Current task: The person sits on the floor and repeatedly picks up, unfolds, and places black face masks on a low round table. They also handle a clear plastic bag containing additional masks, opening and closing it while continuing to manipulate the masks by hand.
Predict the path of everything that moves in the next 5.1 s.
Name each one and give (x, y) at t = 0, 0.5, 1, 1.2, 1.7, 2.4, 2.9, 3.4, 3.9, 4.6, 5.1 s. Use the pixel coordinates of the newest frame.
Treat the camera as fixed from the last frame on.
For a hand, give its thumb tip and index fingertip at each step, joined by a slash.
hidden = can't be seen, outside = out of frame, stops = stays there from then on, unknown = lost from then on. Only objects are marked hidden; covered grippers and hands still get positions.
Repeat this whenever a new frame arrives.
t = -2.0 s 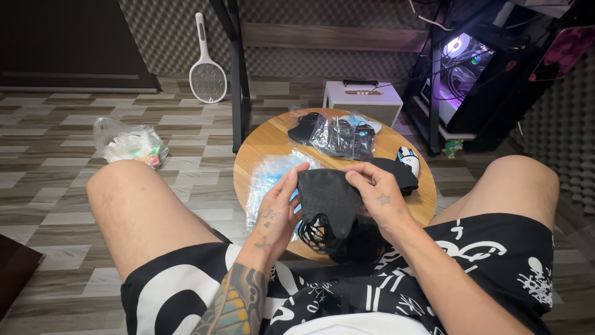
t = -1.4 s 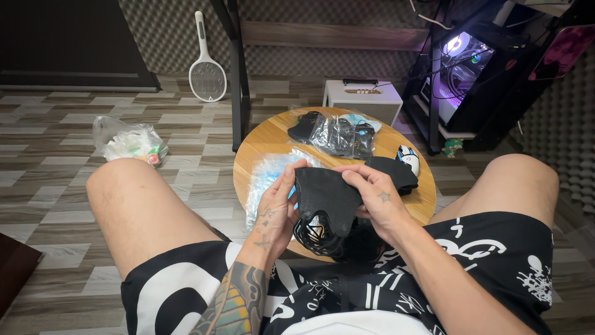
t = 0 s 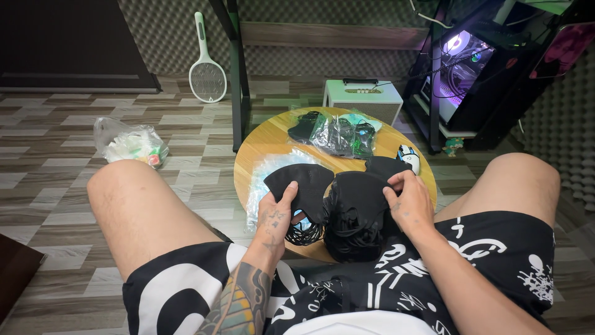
stack of black face masks: (301, 193) (300, 192) (310, 202) (312, 201) (320, 198) (330, 201) (323, 198) (302, 189) (303, 189) (303, 189) (305, 205)
black face mask: (360, 197) (367, 184) (329, 196) (328, 195) hidden hidden hidden hidden hidden hidden hidden
black face mask: hidden hidden hidden hidden hidden hidden hidden (360, 196) (361, 195) (372, 183) (325, 192)
left hand: (299, 180)/(298, 186) (296, 181)/(299, 188) (322, 185)/(323, 194) (325, 186)/(325, 194) (314, 172)/(324, 189) (296, 170)/(308, 163) (322, 177)/(324, 188) (299, 176)/(303, 187) (300, 176)/(305, 187) (299, 175)/(304, 187) (314, 184)/(314, 192)
right hand: (387, 190)/(391, 184) (394, 167)/(394, 160) (348, 179)/(353, 177) (344, 176)/(350, 176) (343, 169)/(346, 164) (350, 172)/(338, 172) (346, 161)/(338, 160) (374, 198)/(383, 185) (378, 196)/(388, 182) (402, 171)/(404, 167) (348, 177)/(348, 173)

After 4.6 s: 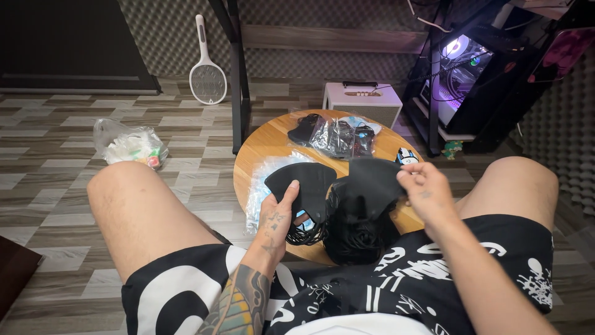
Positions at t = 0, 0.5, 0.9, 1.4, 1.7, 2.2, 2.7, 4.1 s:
stack of black face masks: (303, 192) (305, 208) (313, 205) (323, 201) (325, 202) (332, 203) (337, 204) (392, 179)
black face mask: (372, 186) (325, 195) (326, 196) hidden hidden hidden hidden hidden
clear plastic bag: (262, 181) (262, 181) (262, 181) (262, 181) (262, 181) (262, 181) (262, 181) (290, 195)
left hand: (299, 178)/(304, 190) (314, 186)/(314, 194) (324, 188)/(326, 198) (319, 175)/(329, 189) (322, 176)/(331, 187) (298, 168)/(310, 160) (326, 182)/(323, 172) (272, 207)/(257, 207)
right hand: (401, 174)/(403, 171) (348, 180)/(348, 176) (347, 178)/(353, 176) (345, 177)/(352, 174) (341, 169)/(335, 167) (346, 174)/(337, 172) (344, 171)/(341, 165) (392, 175)/(394, 180)

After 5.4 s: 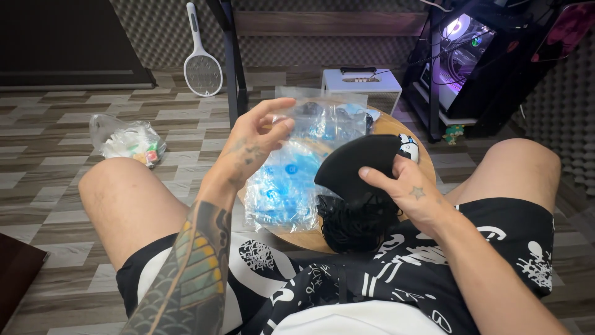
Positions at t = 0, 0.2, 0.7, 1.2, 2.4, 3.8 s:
stack of black face masks: (361, 170) (365, 171) (396, 92) (379, 135) (361, 151) (376, 97)
clear plastic bag: (318, 126) (317, 128) (321, 150) (353, 151) (365, 143) (383, 80)
left hand: (293, 122)/(294, 102) (298, 124)/(299, 103) (331, 125)/(344, 100) (354, 140)/(369, 99) (367, 139)/(346, 113) (357, 106)/(343, 103)
right hand: (360, 175)/(362, 158) (366, 175)/(368, 161) (395, 98)/(387, 94) (372, 146)/(379, 152) (372, 130)/(368, 116) (446, 116)/(405, 116)

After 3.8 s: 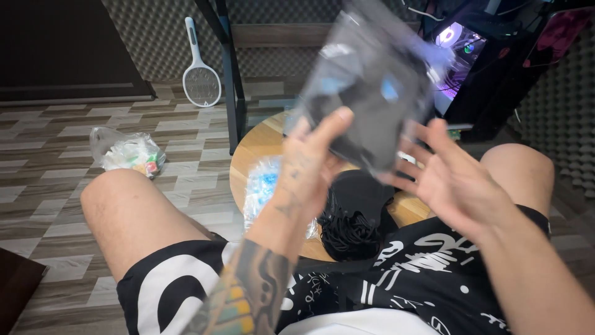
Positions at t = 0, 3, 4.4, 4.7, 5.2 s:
black face mask: hidden (357, 197) (358, 190) (325, 199) (298, 193)
left hand: (349, 116)/(336, 113) (290, 190)/(290, 187) (300, 187)/(301, 185) (322, 177)/(318, 181) (292, 181)/(284, 191)

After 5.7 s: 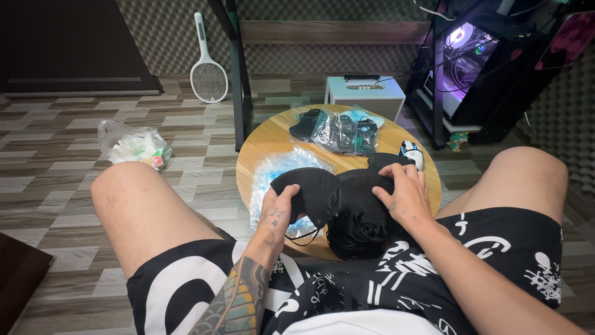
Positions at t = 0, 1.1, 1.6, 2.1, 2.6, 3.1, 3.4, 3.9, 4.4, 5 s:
black face mask: (307, 193) (311, 200) (327, 197) (327, 198) (306, 190) (305, 190) (304, 190) (305, 190) (300, 188) (323, 196)
black face mask: (361, 193) (336, 190) hidden hidden hidden hidden hidden hidden hidden hidden
black face mask: hidden hidden hidden hidden (360, 192) (360, 192) (360, 192) (366, 192) (343, 183) (330, 192)
left hand: (301, 182)/(290, 186) (302, 172)/(308, 175) (317, 183)/(326, 180) (323, 185)/(333, 190) (301, 180)/(304, 189) (299, 179)/(301, 184) (299, 179)/(301, 184) (296, 180)/(299, 183) (306, 176)/(313, 181) (312, 169)/(330, 178)
right hand: (377, 190)/(383, 176) (354, 165)/(353, 162) (343, 177)/(344, 169) (342, 176)/(343, 169) (369, 179)/(372, 171) (375, 196)/(384, 180) (378, 193)/(387, 179) (396, 173)/(391, 170) (361, 154)/(359, 145) (345, 172)/(349, 170)

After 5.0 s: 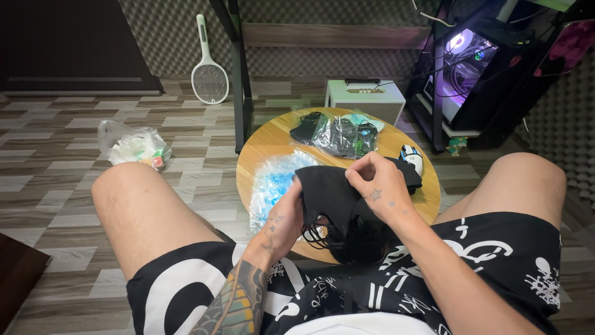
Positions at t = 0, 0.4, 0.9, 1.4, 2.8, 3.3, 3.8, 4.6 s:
black face mask: (325, 198) (326, 199) (332, 205) (331, 205) (303, 182) (308, 184) (308, 185) (304, 190)
black face mask: hidden hidden hidden hidden (360, 196) (360, 196) (365, 196) (336, 194)
left hand: (314, 172)/(332, 181) (318, 182)/(330, 191) (298, 173)/(310, 170) (292, 169)/(308, 168) (304, 181)/(308, 190) (308, 183)/(313, 193) (309, 182)/(314, 192) (319, 183)/(323, 195)
right hand: (346, 175)/(350, 173) (344, 172)/(340, 167) (348, 180)/(338, 177) (344, 180)/(336, 178) (382, 187)/(385, 176) (376, 200)/(385, 185) (378, 198)/(391, 185) (347, 176)/(349, 168)

